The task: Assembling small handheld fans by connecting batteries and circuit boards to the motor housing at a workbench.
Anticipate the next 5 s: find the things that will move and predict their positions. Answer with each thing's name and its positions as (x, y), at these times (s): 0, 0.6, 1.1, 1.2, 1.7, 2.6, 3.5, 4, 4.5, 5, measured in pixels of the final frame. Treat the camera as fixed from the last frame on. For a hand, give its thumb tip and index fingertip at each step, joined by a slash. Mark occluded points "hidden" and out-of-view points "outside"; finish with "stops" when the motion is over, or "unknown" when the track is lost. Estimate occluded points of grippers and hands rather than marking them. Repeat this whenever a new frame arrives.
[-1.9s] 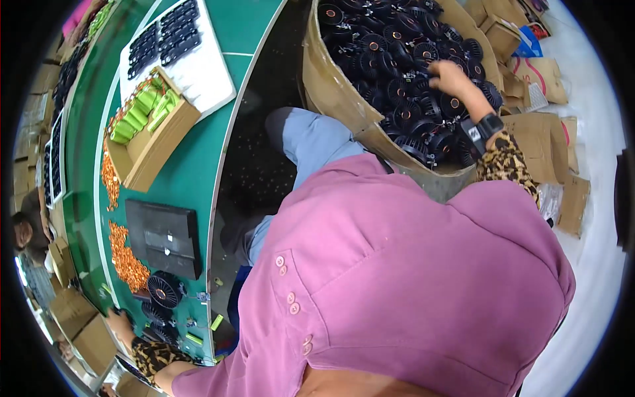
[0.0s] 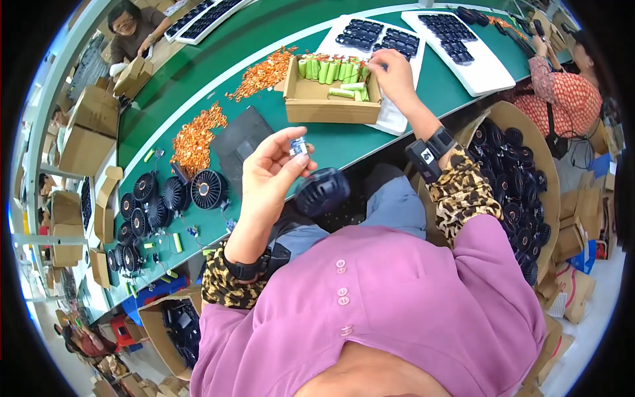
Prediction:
black fan head with circuit board: (321, 193) (319, 168) (322, 171) (322, 171) (319, 175) (160, 156) hidden hidden hidden hidden
green battery: (364, 72) (356, 168) (361, 170) (362, 171) (360, 176) (244, 122) (145, 144) stops
black fan head with circuit board: hidden hidden hidden hidden hidden hidden (456, 244) (471, 153) (368, 180) (316, 162)
left hand: (306, 158)/(303, 131) (312, 146)/(306, 120) (314, 151)/(318, 135) (312, 150)/(317, 134) (313, 153)/(319, 139) (183, 124)/(185, 101) (135, 130)/(135, 123) (400, 201)/(426, 171) (352, 157)/(355, 148) (299, 138)/(304, 127)
right hand: (369, 64)/(371, 62) (328, 141)/(322, 148) (327, 151)/(323, 157) (327, 149)/(325, 157) (328, 147)/(326, 157) (305, 111)/(290, 108) (456, 254)/(457, 219) (493, 155)/(474, 147) (377, 107)/(377, 113) (352, 57)/(354, 53)

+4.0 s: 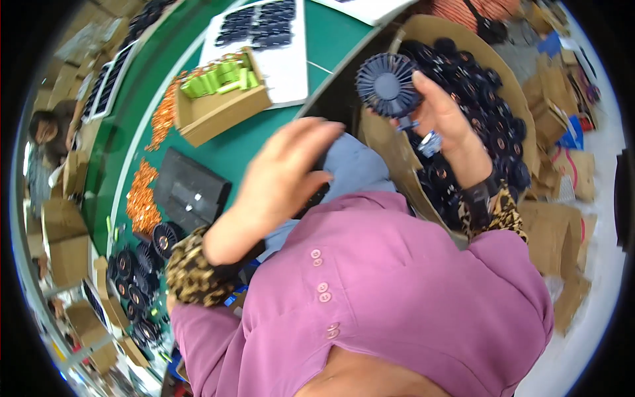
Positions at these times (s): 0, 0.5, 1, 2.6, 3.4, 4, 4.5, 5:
black fan head with circuit board: (388, 84) (269, 174) (223, 179) (225, 174) (230, 177) (243, 187) (227, 142) (246, 152)
green battery: hidden hidden (238, 68) (252, 164) (251, 172) (244, 157) (237, 139) (256, 130)
cardboard box of green batteries: (220, 97) (220, 97) (220, 97) (220, 97) (220, 97) (220, 97) (220, 97) (231, 84)
left hand: (325, 173)/(333, 131) (244, 160)/(243, 150) (197, 167)/(199, 152) (213, 153)/(206, 141) (212, 158)/(203, 146) (218, 169)/(212, 154) (200, 145)/(195, 114) (209, 107)/(211, 111)
right hand: (414, 75)/(389, 76) (265, 90)/(274, 94) (228, 54)/(229, 49) (218, 137)/(223, 151) (217, 143)/(224, 158) (221, 157)/(232, 165) (197, 102)/(198, 112) (226, 92)/(232, 98)

